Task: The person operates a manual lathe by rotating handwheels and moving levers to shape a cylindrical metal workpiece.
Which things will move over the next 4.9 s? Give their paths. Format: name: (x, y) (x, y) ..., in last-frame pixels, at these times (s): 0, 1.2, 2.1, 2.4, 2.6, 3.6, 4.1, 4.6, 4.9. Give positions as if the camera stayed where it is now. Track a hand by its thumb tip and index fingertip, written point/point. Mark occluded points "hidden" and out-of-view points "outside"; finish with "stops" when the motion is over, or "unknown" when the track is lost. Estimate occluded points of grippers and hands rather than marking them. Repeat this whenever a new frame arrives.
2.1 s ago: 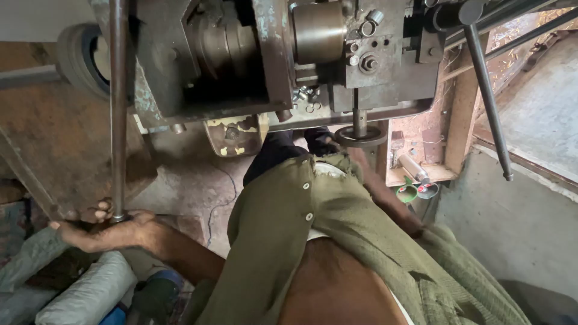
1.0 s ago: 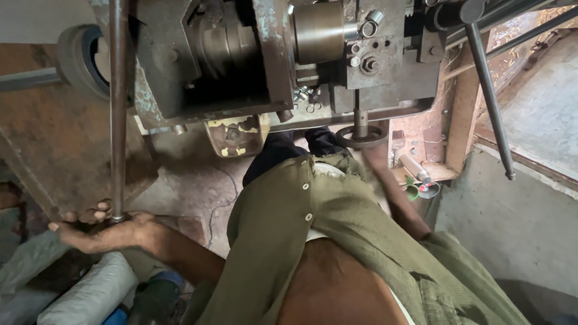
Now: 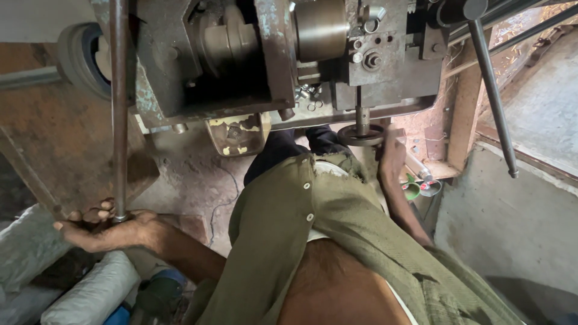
long steel lever with knob end: (120, 108) (118, 110) (115, 110) (115, 108) (117, 107) (124, 118) (154, 159) (164, 188) (167, 185)
lathe handwheel: (363, 135) (362, 134) (361, 134) (361, 133) (361, 132) (353, 132) (349, 147) stops
left hand: (60, 230)/(78, 213) (57, 230)/(74, 214) (58, 233)/(79, 219) (58, 233)/(79, 218) (57, 230)/(79, 215) (90, 214)/(104, 203) (174, 195)/(168, 181) (179, 199)/(173, 186) (181, 196)/(175, 182)
right hand: (393, 130)/(374, 140) (371, 149)/(365, 155) (401, 126)/(376, 138) (374, 132)/(362, 141) (343, 137)/(347, 139) (344, 143)/(337, 135) (394, 55)/(404, 43) (349, 8)/outside (376, 15)/outside

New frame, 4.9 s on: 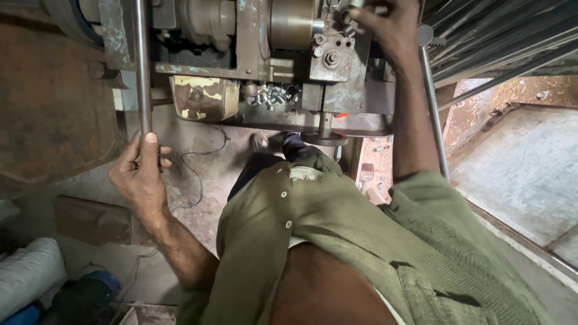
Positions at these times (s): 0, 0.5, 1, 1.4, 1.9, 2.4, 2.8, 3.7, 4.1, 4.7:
long steel lever with knob end: (144, 77) (137, 78) (160, 130) (110, 103) stops
short shiny metal ring: (356, 7) (372, 115) (358, 185) (287, 226) (289, 234) (269, 197) (273, 157) (275, 83) (276, 89) (276, 93)
red plastic handle: (340, 115) (340, 115) (340, 115) (340, 115) (340, 115) (340, 115) (368, 125) (364, 108) (307, 102) (301, 99)
left hand: (150, 136)/(147, 126) (154, 144)/(146, 130) (176, 155)/(154, 135) (267, 242)/(242, 208) (289, 245)/(287, 233) (270, 207)/(267, 186) (274, 168)/(276, 150) (267, 93)/(268, 69) (263, 100)/(273, 76) (265, 103)/(271, 82)
right hand: (356, 16)/(367, 2) (386, 124)/(374, 118) (369, 195)/(357, 190) (289, 236)/(286, 228) (291, 233)/(291, 230) (357, 149)/(356, 153) (369, 113)/(363, 111) (364, 120)/(371, 110) (315, 121)/(324, 96) (312, 115)/(314, 98)

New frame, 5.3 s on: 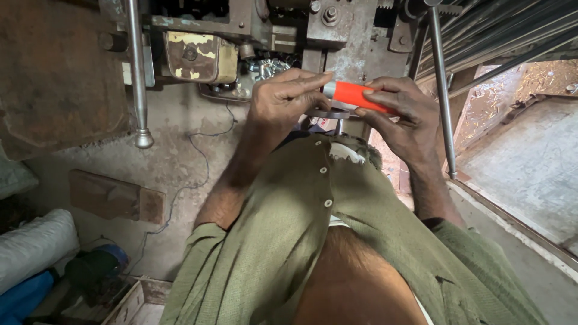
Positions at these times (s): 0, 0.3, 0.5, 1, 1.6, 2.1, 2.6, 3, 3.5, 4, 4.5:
short shiny metal ring: (330, 89) (326, 91) (328, 98) (330, 111) (328, 110) (293, 91) (304, 94) (305, 97) (316, 103) (319, 108) (322, 105)
red plastic handle: (363, 97) (362, 97) (358, 109) (322, 128) (366, 111) (387, 98) (381, 109) (342, 104) (345, 108) (348, 111) (352, 112)
left hand: (323, 100)/(332, 77) (322, 103)/(328, 80) (323, 112)/(328, 95) (339, 125)/(333, 99) (333, 123)/(329, 105) (294, 106)/(289, 78) (312, 109)/(306, 82) (315, 107)/(294, 60) (323, 117)/(313, 81) (323, 117)/(322, 97) (327, 118)/(322, 98)
right hand: (360, 115)/(368, 94) (359, 115)/(364, 92) (360, 120)/(364, 95) (341, 124)/(337, 99) (377, 110)/(384, 92) (392, 98)/(389, 115) (377, 117)/(383, 105) (346, 116)/(351, 92) (350, 120)/(344, 98) (347, 125)/(345, 103) (348, 125)/(349, 102)

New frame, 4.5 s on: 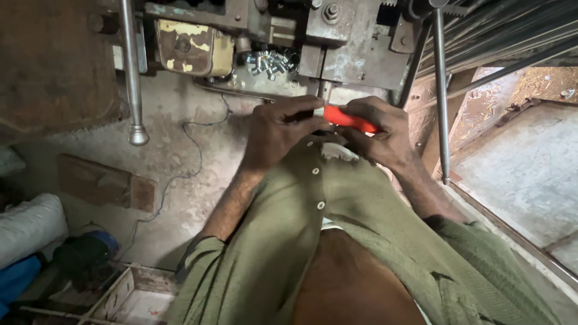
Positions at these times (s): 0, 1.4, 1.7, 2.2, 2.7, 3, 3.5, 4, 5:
red plastic handle: (350, 120) hidden hidden (391, 59) stops
left hand: (324, 124)/(320, 103) (265, 120)/(247, 112) (268, 137)/(251, 134) (264, 133)/(258, 116) (258, 121)/(253, 112) (258, 131)/(264, 120) (270, 141)/(261, 133) (277, 154)/(265, 152) (198, 124)/(176, 118)
right hand: (344, 131)/(347, 108) (405, 70)/(409, 64) outside outside outside outside outside outside (414, 77)/(408, 79)

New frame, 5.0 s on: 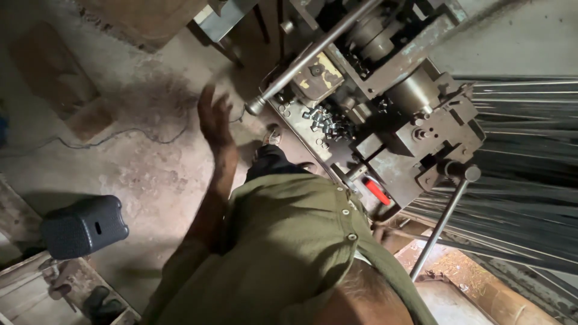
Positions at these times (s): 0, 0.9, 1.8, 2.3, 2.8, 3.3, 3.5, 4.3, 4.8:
long steel lever with knob end: (312, 52) (305, 59) (280, 27) (273, 2) outside outside outside outside outside
lathe handwheel: (343, 181) hidden (330, 196) (332, 196) (330, 202) (331, 200) (332, 198) (337, 196) (345, 197)
left hand: (225, 112)/(210, 92) (289, 143)/(268, 76) (175, 22)/(194, 24) outside outside outside outside outside outside
right hand: (383, 209)/(378, 206) (344, 200)/(349, 198) (314, 194)/(315, 190) (307, 190)/(313, 182) (305, 184)/(310, 181) (309, 209)/(302, 208) (319, 208)/(321, 206) (312, 190)/(319, 185) (344, 216)/(320, 210)

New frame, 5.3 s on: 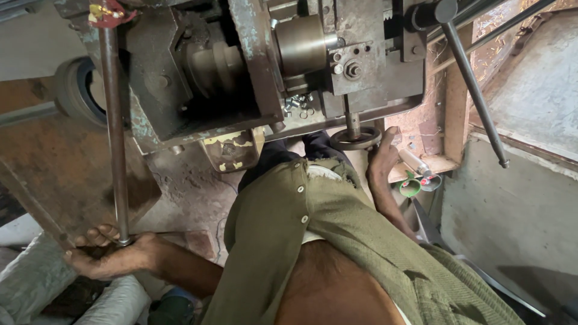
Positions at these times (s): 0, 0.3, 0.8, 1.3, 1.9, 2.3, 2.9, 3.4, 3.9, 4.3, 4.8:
left hand: (64, 259)/(77, 241) (65, 258)/(79, 241) (66, 258)/(79, 242) (78, 262)/(77, 246) (65, 269)/(67, 248) (61, 265)/(76, 244) (61, 265)/(74, 246) (62, 263)/(70, 247) (96, 250)/(69, 250) (61, 262)/(75, 244) (59, 263)/(68, 245)
right hand: (394, 130)/(370, 145) (397, 129)/(373, 150) (340, 146)/(342, 151) (340, 146)/(340, 139) (344, 153)/(339, 149) (343, 152)/(340, 155) (390, 129)/(371, 150) (329, 142)/(334, 141) (344, 146)/(343, 139) (350, 153)/(345, 152) (370, 141)/(358, 150)

